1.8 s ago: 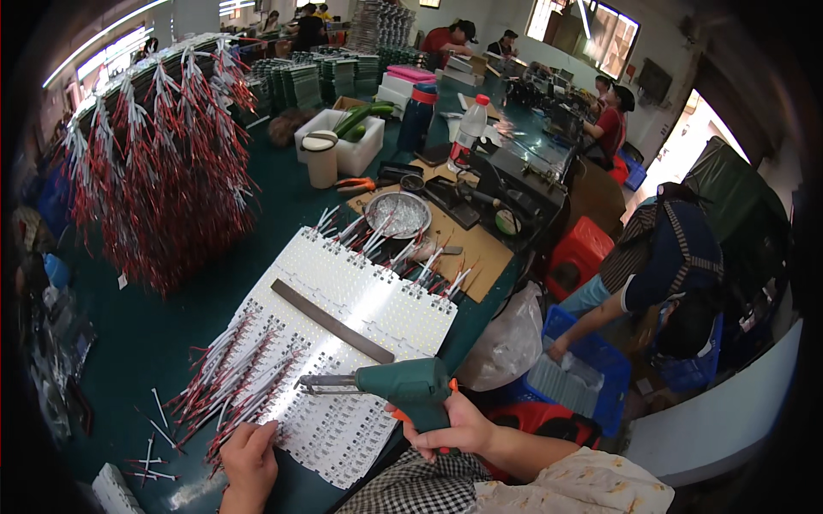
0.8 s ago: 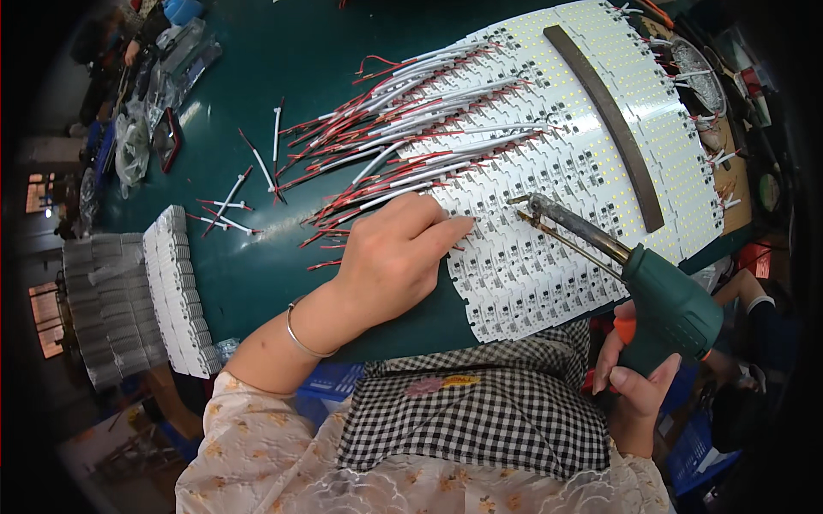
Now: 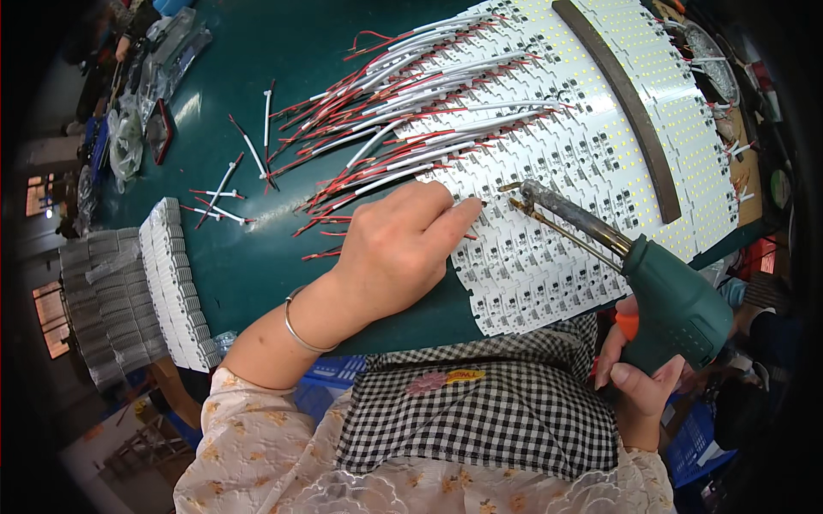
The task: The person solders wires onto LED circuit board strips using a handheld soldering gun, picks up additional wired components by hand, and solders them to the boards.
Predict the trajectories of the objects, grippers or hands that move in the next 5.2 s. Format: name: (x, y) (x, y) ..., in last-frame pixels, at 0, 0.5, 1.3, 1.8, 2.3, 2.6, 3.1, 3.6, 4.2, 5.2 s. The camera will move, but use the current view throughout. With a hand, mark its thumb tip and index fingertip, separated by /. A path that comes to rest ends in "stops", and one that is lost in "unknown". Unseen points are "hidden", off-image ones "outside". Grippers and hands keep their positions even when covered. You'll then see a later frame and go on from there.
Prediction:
green soldering gun: (661, 283) (659, 281) (653, 279) (642, 279) (665, 277) (672, 285) (649, 305) (633, 312) (644, 302) hidden
right hand: (616, 366)/(625, 300) (613, 364)/(623, 297) (607, 367)/(615, 294) (600, 361)/(615, 291) (613, 355)/(629, 293) (622, 363)/(634, 298) (602, 375)/(618, 314) (586, 379)/(604, 332) (597, 376)/(614, 319) (784, 297)/(786, 225)

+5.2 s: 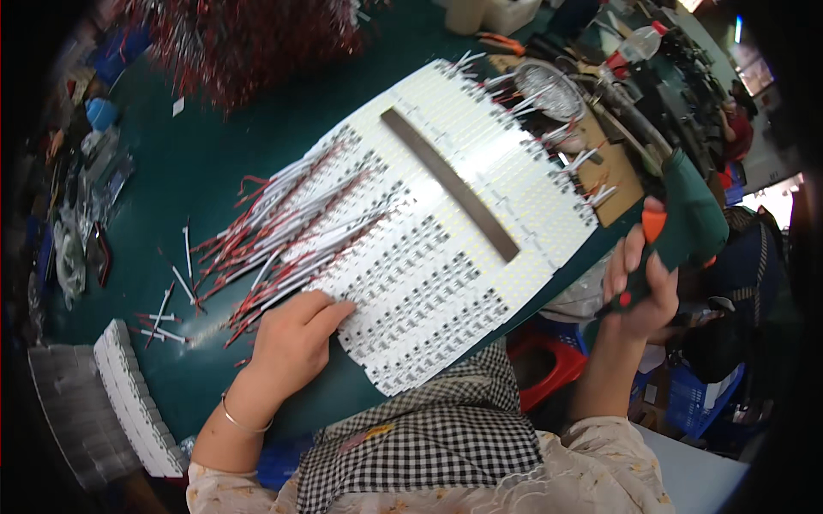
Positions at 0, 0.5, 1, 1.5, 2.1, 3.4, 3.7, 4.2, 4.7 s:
green soldering gun: (684, 206) (674, 143) (607, 262) (537, 301) (518, 308) (528, 322) (530, 340) (554, 293) (563, 262)
left hand: (325, 324)/(347, 309) (303, 292)/(316, 256) (339, 296)/(347, 282) (335, 304)/(358, 287) (337, 304)/(358, 286) (343, 303)/(362, 292) (344, 308)/(363, 293) (340, 312)/(359, 295) (169, 333)/(157, 294)
right hand: (663, 256)/(649, 196) (643, 175)/(644, 150) (573, 349)/(583, 275) (516, 378)/(520, 319) (503, 383)/(501, 326) (509, 389)/(510, 340) (508, 400)/(509, 369) (522, 374)/(525, 312) (540, 346)/(537, 284)

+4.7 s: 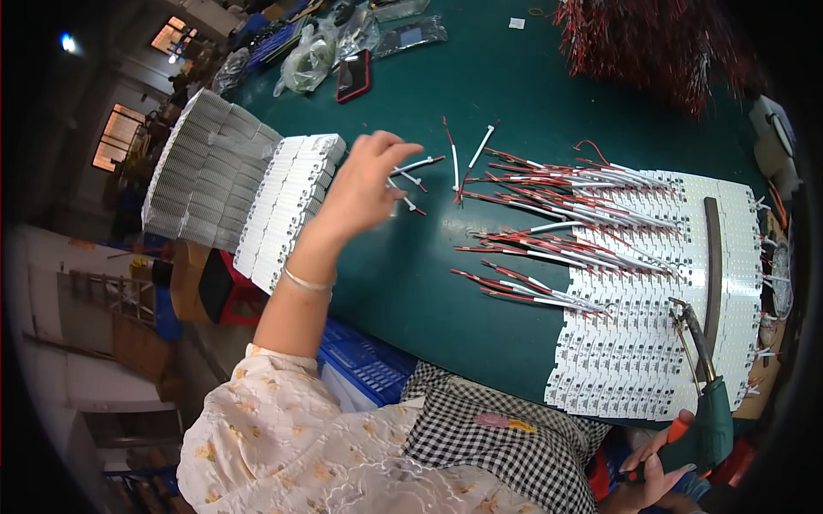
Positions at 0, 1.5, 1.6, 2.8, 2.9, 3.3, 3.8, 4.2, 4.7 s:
green soldering gun: (711, 411) (710, 421) (712, 423) (719, 415) (721, 414) (714, 419) (704, 434) (682, 443) (669, 434)
bunch of short white-sleeved red wires: (422, 173) (451, 125) (438, 108) (412, 47) (402, 60) (404, 98) (538, 229) (584, 336) (584, 338)
left hand: (397, 191)/(419, 153) (440, 131)/(436, 140) (436, 119)/(439, 132) (424, 64)/(420, 65) (419, 68)/(415, 63) (424, 83)/(435, 80) (552, 222)/(588, 210) (582, 315)/(617, 311) (580, 315)/(615, 307)
right hand: (650, 456)/(684, 411) (650, 460)/(686, 416) (652, 461)/(689, 418) (659, 457)/(694, 414) (661, 456)/(696, 412) (653, 460)/(689, 416) (645, 470)/(681, 424) (627, 477)/(659, 434) (616, 466)/(646, 431)

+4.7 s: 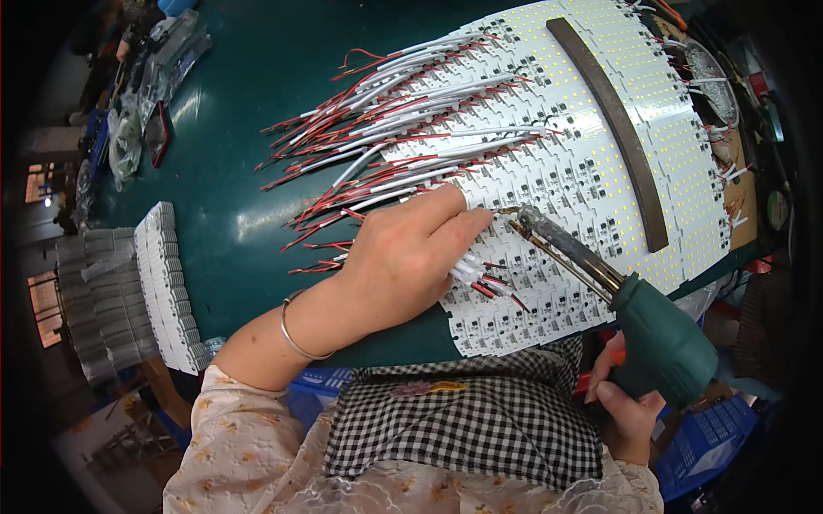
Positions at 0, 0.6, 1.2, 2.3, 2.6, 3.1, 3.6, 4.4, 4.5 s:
green soldering gun: (649, 321) (657, 311) (666, 328) (636, 342) (659, 339) (688, 322) (683, 318) (673, 309) (673, 312)
bunch of short white-sleeved red wires: (465, 270) (467, 268) (468, 268) (470, 273) (472, 274) (464, 269) (475, 249) (481, 249) (482, 249)
left hand: (446, 247)/(479, 219) (447, 249)/(479, 217) (453, 243)/(488, 220) (459, 253)/(482, 225) (459, 254)/(486, 225) (466, 244)/(488, 218) (444, 224)/(500, 196) (448, 227)/(497, 208) (449, 228)/(497, 208)
right hand: (595, 389)/(618, 325) (599, 378)/(621, 319) (611, 395)/(625, 332) (581, 401)/(599, 351) (594, 401)/(616, 346) (627, 394)/(649, 327) (626, 388)/(646, 322) (614, 390)/(635, 319) (610, 393)/(634, 320)

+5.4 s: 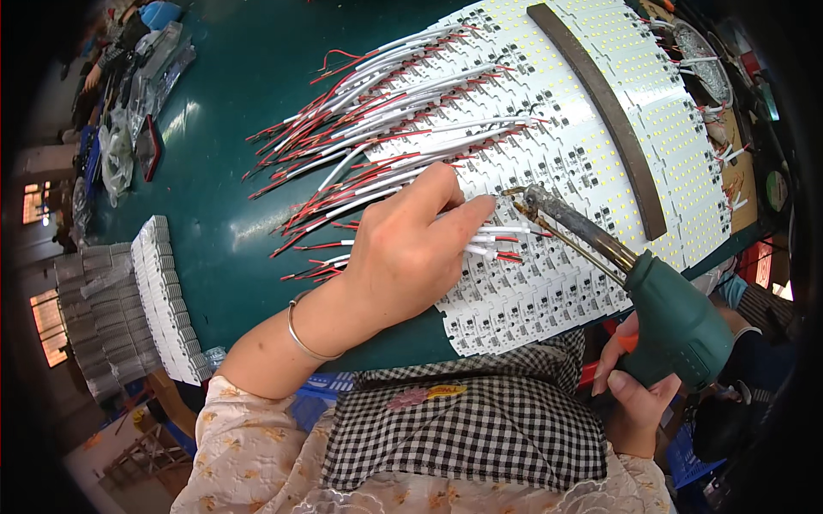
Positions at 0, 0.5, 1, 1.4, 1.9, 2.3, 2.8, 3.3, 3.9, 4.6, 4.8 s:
green soldering gun: (664, 297) (655, 292) (686, 288) (654, 296) (677, 291) (654, 294) (707, 273) hidden (694, 303) (666, 300) (694, 297)
bunch of short white-sleeved red wires: (476, 242) (475, 248) (474, 250) (478, 249) (477, 251) (479, 250) (480, 244) (471, 246) (475, 258) (483, 259) (483, 259)
left hand: (438, 232)/(489, 200) (446, 226)/(489, 201) (444, 230)/(488, 201) (449, 231)/(480, 205) (445, 234)/(491, 202) (447, 234)/(493, 202) (453, 230)/(489, 200) (435, 237)/(480, 206) (445, 239)/(483, 212) (456, 240)/(483, 214) (452, 242)/(483, 214)
right hand: (612, 374)/(625, 317) (605, 371)/(620, 318) (627, 366)/(643, 305) (601, 376)/(615, 318) (617, 370)/(635, 306) (600, 373)/(617, 313) (651, 363)/(668, 288) (781, 192)/(780, 166) (640, 384)/(664, 301) (612, 376)/(633, 305) (630, 373)/(652, 301)

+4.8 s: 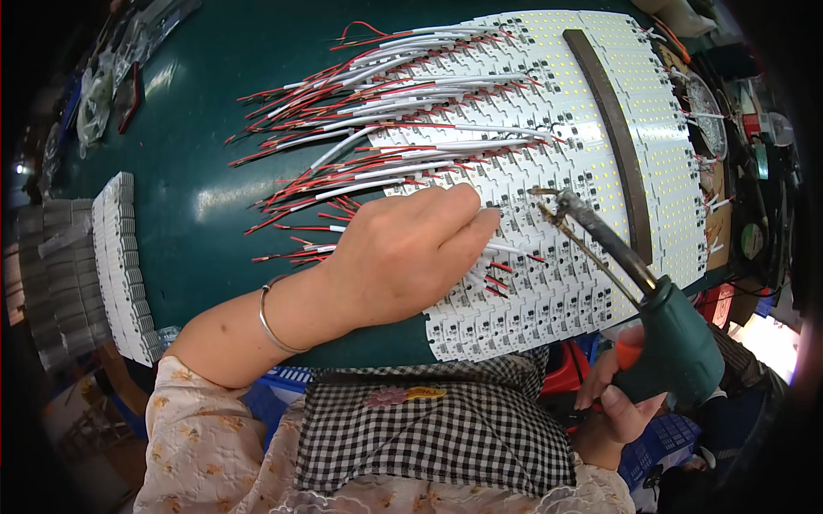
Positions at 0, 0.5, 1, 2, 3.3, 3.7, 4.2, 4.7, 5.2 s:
green soldering gun: (671, 324) (651, 324) (674, 325) (671, 332) (655, 348) (686, 335) (690, 332) (670, 327) (637, 318)
bunch of short white-sleeved red wires: (478, 265) (480, 262) (480, 263) (474, 257) (474, 262) (473, 259) (470, 224) (487, 232) (480, 240)
left hand: (448, 242)/(486, 219) (442, 238)/(490, 213) (442, 237)/(490, 215) (441, 231)/(489, 207) (462, 236)/(492, 219) (459, 240)/(490, 224) (420, 206)/(498, 177) (451, 213)/(503, 199) (446, 219)/(507, 201)
right hand: (608, 388)/(629, 323) (591, 384)/(610, 334) (607, 389)/(626, 326) (612, 394)/(630, 330) (588, 401)/(607, 357) (624, 399)/(645, 332) (628, 395)/(648, 329) (603, 401)/(625, 331) (583, 387)/(606, 328)

